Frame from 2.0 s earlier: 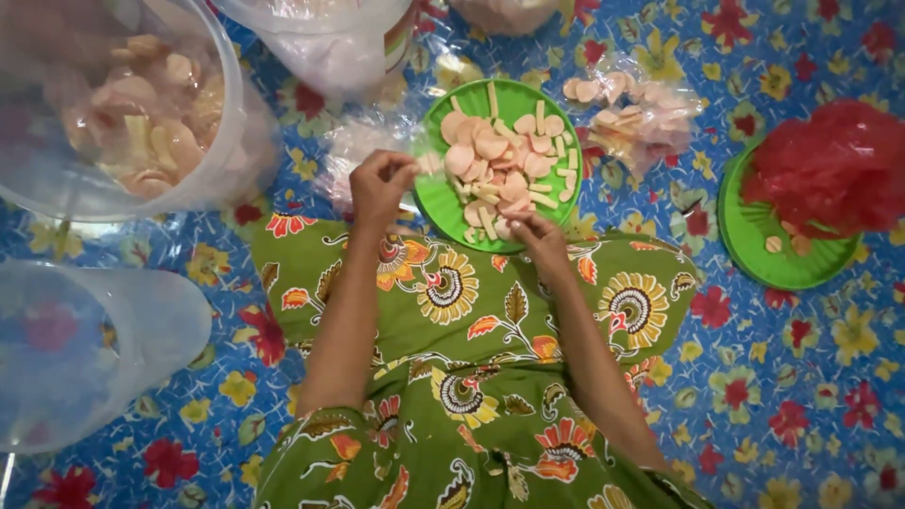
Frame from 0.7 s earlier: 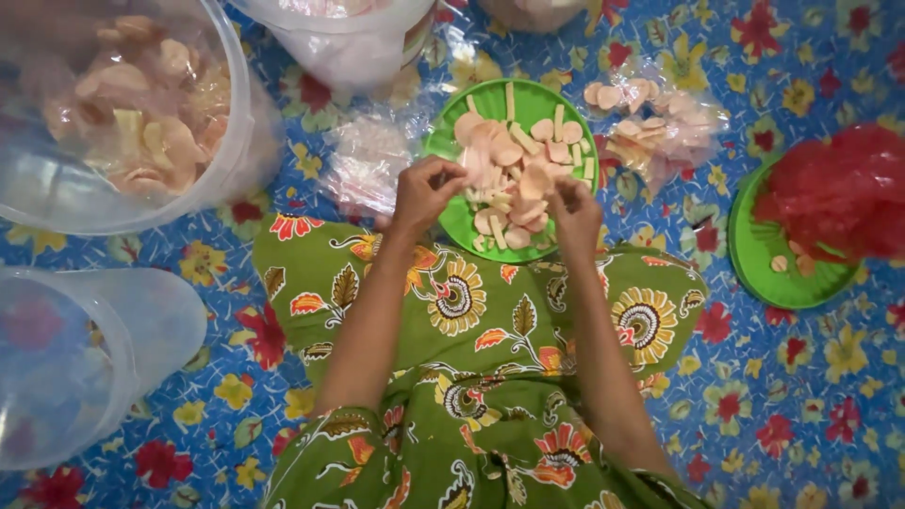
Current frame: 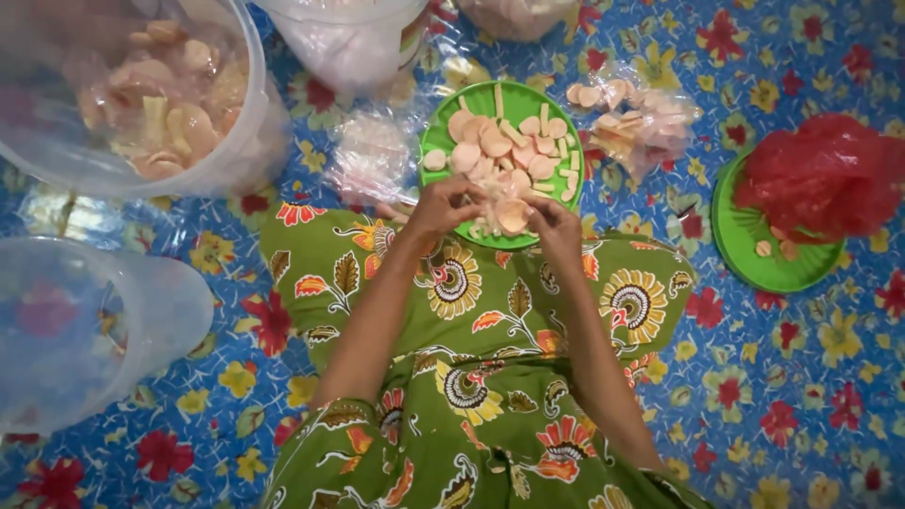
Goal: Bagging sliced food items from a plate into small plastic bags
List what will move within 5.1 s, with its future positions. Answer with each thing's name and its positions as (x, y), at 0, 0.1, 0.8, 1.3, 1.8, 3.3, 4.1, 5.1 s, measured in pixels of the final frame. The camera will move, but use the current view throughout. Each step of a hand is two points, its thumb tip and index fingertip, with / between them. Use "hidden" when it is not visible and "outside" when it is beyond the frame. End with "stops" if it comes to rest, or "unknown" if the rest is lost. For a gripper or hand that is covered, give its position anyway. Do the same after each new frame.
round pink food slices: (512, 215) (512, 218) (500, 211) (504, 203) (510, 206) (501, 216) (495, 209) (489, 220)
left hand: (486, 217)/(486, 198) (489, 223)/(491, 194) (497, 219)/(495, 166) (508, 216)/(506, 168) (508, 217)/(510, 167) (494, 214)/(491, 205) (493, 211)/(487, 183) (499, 204)/(496, 200)
right hand: (524, 211)/(526, 198) (524, 212)/(526, 200) (517, 209)/(527, 194) (505, 216)/(516, 197) (516, 199)/(522, 195) (520, 211)/(528, 211) (511, 208)/(526, 195) (497, 217)/(499, 215)

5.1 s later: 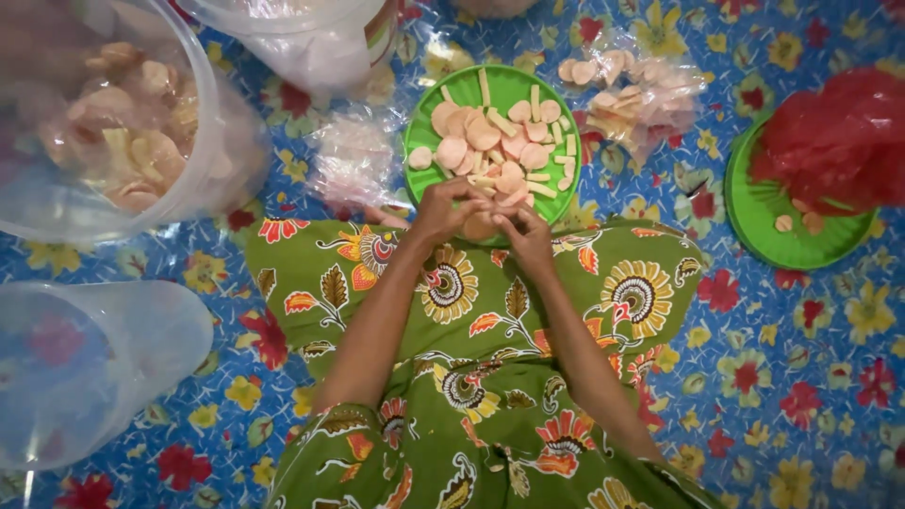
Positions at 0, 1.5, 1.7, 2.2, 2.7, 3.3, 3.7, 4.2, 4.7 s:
small clear plastic bag: hidden hidden hidden hidden (382, 117) (490, 209) (486, 212) (488, 210) (490, 218)
left hand: (489, 207)/(485, 202) (348, 139)/(344, 130) (353, 126)/(348, 115) (395, 132)/(387, 119) (381, 124)/(380, 125) (474, 203)/(474, 195) (472, 199)/(470, 196) (472, 196)/(471, 192) (489, 225)/(490, 202)
right hand: (488, 220)/(490, 217) (540, 201)/(541, 187) (540, 199)/(539, 186) (539, 200)/(538, 188) (537, 206)/(537, 192) (510, 224)/(516, 217) (497, 237)/(512, 213) (512, 210)/(508, 204) (496, 219)/(495, 213)

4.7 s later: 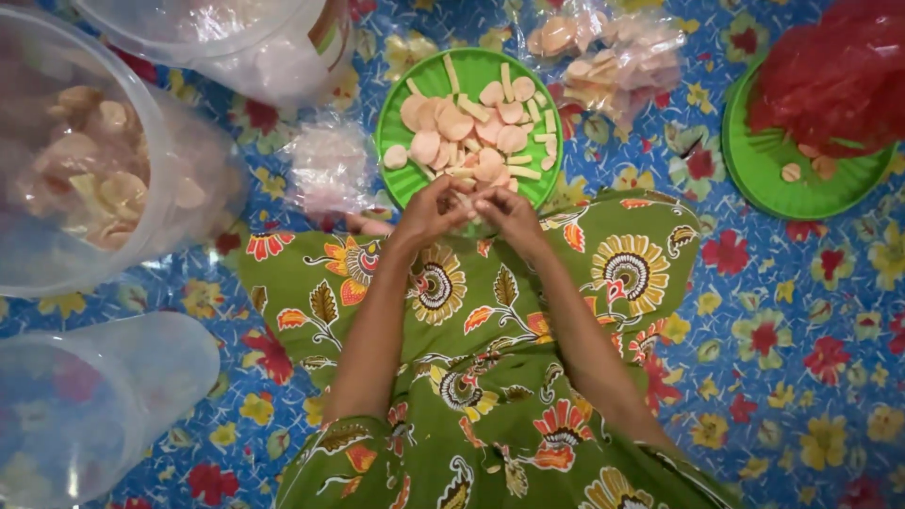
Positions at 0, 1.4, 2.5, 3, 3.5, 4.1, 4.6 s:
small clear plastic bag: (471, 206) (477, 201) (469, 189) (474, 187) (433, 148) (421, 147) (418, 152)
left hand: (471, 214)/(470, 190) (481, 213)/(477, 209) (450, 194)/(450, 177) (480, 210)/(475, 182) (426, 158)/(413, 139) (409, 152)/(393, 135) (409, 155)/(394, 139)
right hand: (476, 208)/(475, 201) (470, 221)/(484, 198) (486, 204)/(479, 202) (483, 204)/(474, 195) (471, 147)/(462, 129) (477, 151)/(472, 142) (437, 168)/(440, 145)

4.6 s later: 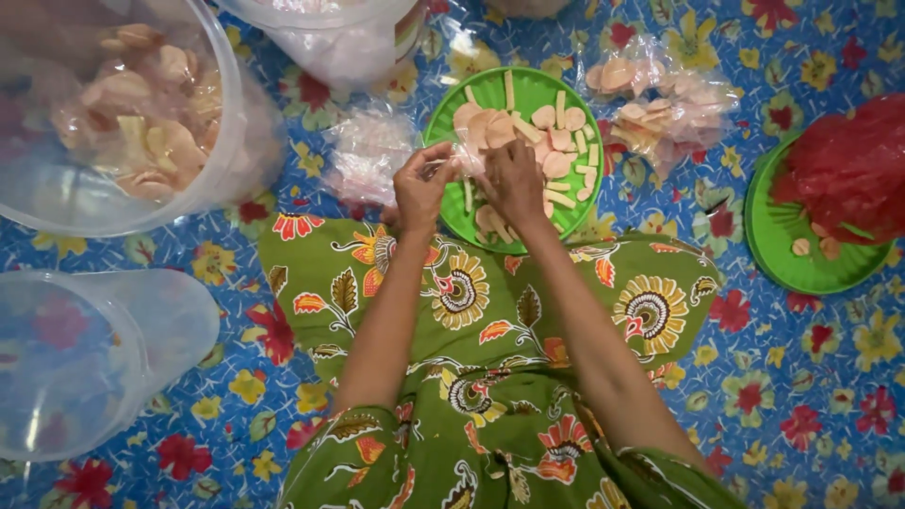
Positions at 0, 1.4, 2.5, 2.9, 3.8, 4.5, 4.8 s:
small clear plastic bag: (470, 160) (507, 222) (515, 215) (518, 219) (506, 228) (503, 230) (512, 220)
round pink food slices: (477, 164) (516, 226) (522, 213) (519, 216) (507, 230) (500, 235) (508, 225)
left hand: (461, 161)/(448, 142) (499, 222)/(498, 198) (510, 222)/(512, 194) (519, 230)/(520, 194) (498, 227)/(492, 185) (508, 224)/(506, 200) (506, 219)/(510, 183)
right hand: (479, 178)/(488, 156) (524, 233)/(533, 221) (530, 213)/(542, 200) (528, 215)/(541, 200) (517, 238)/(527, 210) (511, 234)/(527, 205) (520, 225)/(541, 194)

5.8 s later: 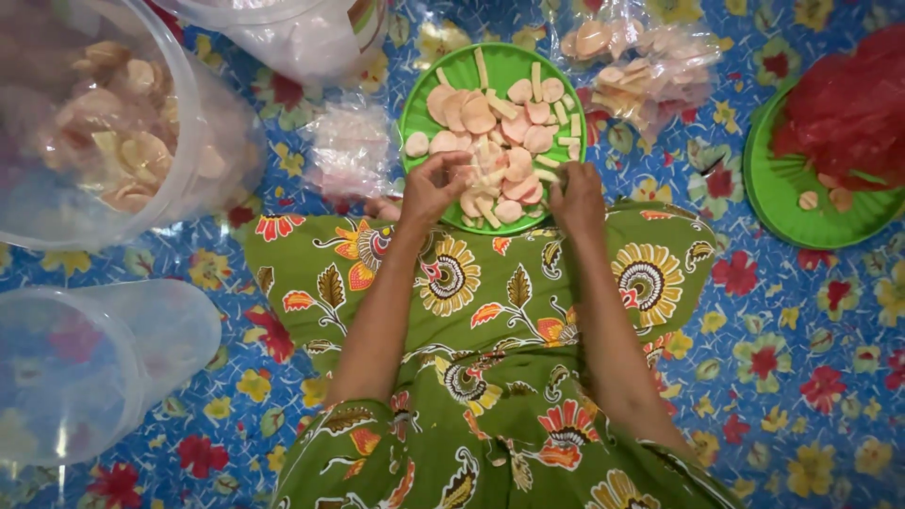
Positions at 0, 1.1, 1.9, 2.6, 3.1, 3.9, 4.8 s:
small clear plastic bag: (485, 170) (487, 184) (501, 190) (502, 193) (497, 212) (490, 208) (494, 196)
round pink food slices: (485, 178) (486, 188) (506, 192) (507, 193) (497, 213) (486, 212) (490, 200)
pale yellow food stick: (546, 175) (518, 202) hidden hidden hidden hidden hidden
left hand: (471, 179)/(468, 152) (467, 189)/(466, 164) (490, 203)/(490, 173) (487, 208)/(487, 170) (498, 213)/(497, 196) (494, 191)/(494, 183) (494, 185)/(492, 180)
right hand: (551, 190)/(555, 175) (519, 202)/(522, 200) (519, 198)/(519, 186) (514, 199)/(521, 189) (504, 209)/(517, 188) (493, 212)/(506, 186) (499, 199)/(500, 194)

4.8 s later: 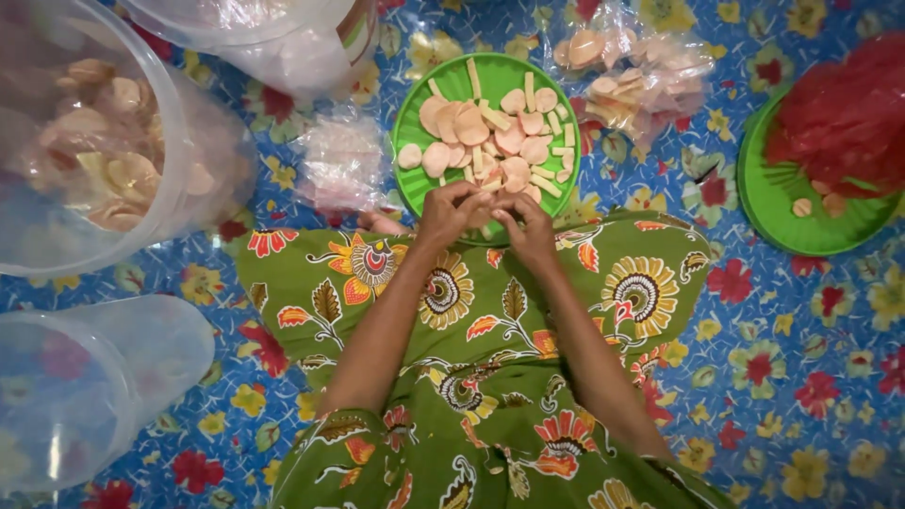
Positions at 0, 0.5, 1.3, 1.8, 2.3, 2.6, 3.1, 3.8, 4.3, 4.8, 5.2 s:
small clear plastic bag: (489, 209) (494, 175) hidden hidden hidden hidden hidden hidden hidden hidden hidden
small clear plastic bag: hidden hidden hidden hidden hidden (345, 140) (450, 180) (481, 202) stops
round pink food slices: (485, 213) (492, 178) hidden hidden hidden hidden hidden hidden hidden hidden hidden
left hand: (489, 198)/(487, 193) (432, 163)/(443, 158) (341, 166)/(346, 151) (365, 148)/(329, 127) (349, 147)/(343, 139) (336, 141)/(331, 140) (430, 172)/(414, 167) (470, 195)/(459, 192) (460, 189)/(451, 186) (479, 190)/(475, 184) (491, 203)/(484, 197)
right hand: (494, 212)/(495, 208) (517, 177)/(514, 172) (528, 202)/(531, 187) (526, 203)/(528, 188) (527, 198)/(528, 184) (525, 195)/(526, 181) (502, 213)/(504, 194) (491, 226)/(496, 214) (503, 208)/(510, 208) (497, 206)/(498, 204) (482, 213)/(486, 211)

